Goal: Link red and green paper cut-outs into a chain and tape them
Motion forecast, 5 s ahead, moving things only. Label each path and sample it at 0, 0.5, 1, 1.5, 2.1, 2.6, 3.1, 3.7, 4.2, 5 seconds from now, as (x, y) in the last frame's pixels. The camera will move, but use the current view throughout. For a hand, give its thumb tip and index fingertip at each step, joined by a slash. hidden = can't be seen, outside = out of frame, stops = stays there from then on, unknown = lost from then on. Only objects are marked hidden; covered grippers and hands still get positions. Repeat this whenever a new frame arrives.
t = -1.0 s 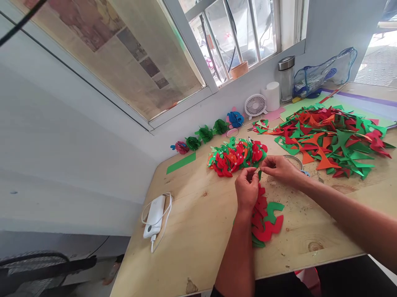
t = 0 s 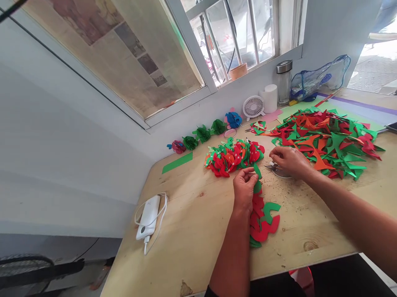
right hand: (272, 156)/(271, 159) (275, 160)/(270, 161) (275, 160)/(273, 162) (274, 156)/(273, 158) (254, 166)/(257, 170) (254, 169)/(256, 171) (254, 169)/(256, 171) (255, 170)/(257, 173) stops

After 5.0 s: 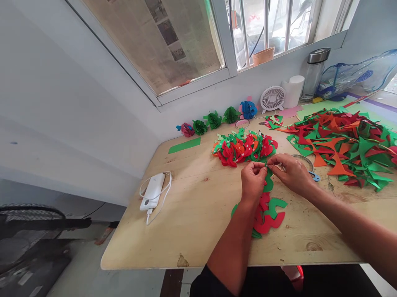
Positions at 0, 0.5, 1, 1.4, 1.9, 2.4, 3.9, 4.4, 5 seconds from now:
right hand: (270, 166)/(269, 168) (271, 166)/(268, 168) (270, 167)/(268, 169) (270, 167)/(267, 168) (269, 164)/(268, 167) (272, 161)/(273, 166) (291, 160)/(286, 160) (291, 160)/(285, 160) (293, 162)/(289, 163)

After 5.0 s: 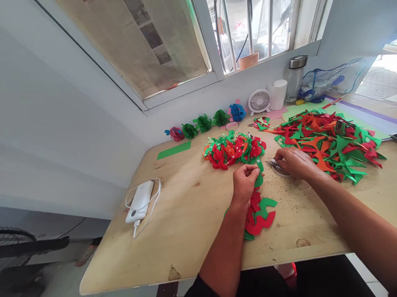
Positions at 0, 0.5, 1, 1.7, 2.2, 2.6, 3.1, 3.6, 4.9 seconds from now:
right hand: (281, 161)/(277, 162) (275, 158)/(276, 160) (257, 165)/(261, 169) (260, 161)/(264, 163) (256, 164)/(261, 168) (255, 164)/(260, 168) (255, 164)/(261, 167) (258, 165)/(261, 168) (259, 164)/(261, 168)

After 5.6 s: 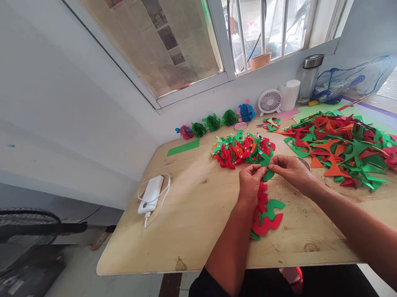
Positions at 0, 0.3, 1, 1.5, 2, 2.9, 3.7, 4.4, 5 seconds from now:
right hand: (265, 165)/(271, 170) (267, 164)/(272, 171) (276, 156)/(277, 162) (288, 161)/(285, 162) (288, 162)/(284, 163) (287, 162)/(282, 163) (289, 163)/(285, 164) (287, 162)/(287, 164) (273, 165)/(277, 168)

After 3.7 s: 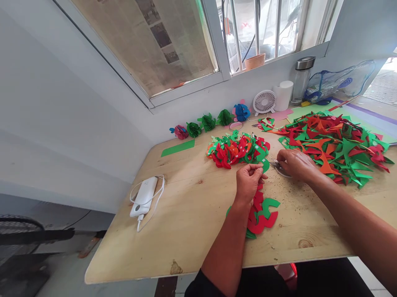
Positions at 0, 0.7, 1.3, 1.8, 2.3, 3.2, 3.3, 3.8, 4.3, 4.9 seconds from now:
left hand: (265, 168)/(264, 169) (264, 168)/(263, 169) (260, 163)/(258, 166) (260, 163)/(257, 164) (263, 164)/(258, 166) (259, 167)/(258, 164) (259, 167)/(257, 164) (260, 170)/(261, 164) (262, 171)/(264, 165) (262, 172)/(265, 164)
right hand: (283, 162)/(280, 163) (281, 161)/(281, 162) (268, 164)/(272, 166) (264, 170)/(268, 174) (264, 170)/(268, 173) (263, 168)/(267, 172) (264, 167)/(268, 171) (263, 169)/(266, 173) stops

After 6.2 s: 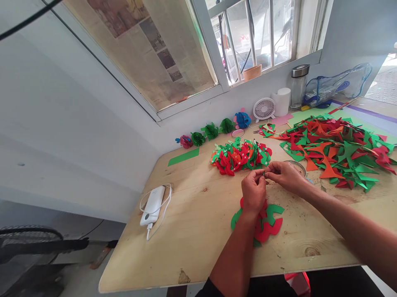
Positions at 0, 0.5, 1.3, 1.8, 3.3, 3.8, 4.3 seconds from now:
green paper cut-out: (264, 172) (264, 172) (266, 166) (265, 164) (263, 166) (260, 167) (259, 170)
left hand: (264, 178)/(268, 172) (264, 178)/(267, 172) (265, 176)/(266, 171) (266, 172)/(265, 171) (264, 169)/(261, 171) (260, 170)/(254, 166) (260, 169)/(254, 165)
right hand: (265, 175)/(266, 177) (266, 175)/(266, 177) (272, 162)/(271, 163) (265, 165)/(269, 173) (265, 168)/(273, 176) (263, 173)/(272, 179) (262, 175)/(269, 181)

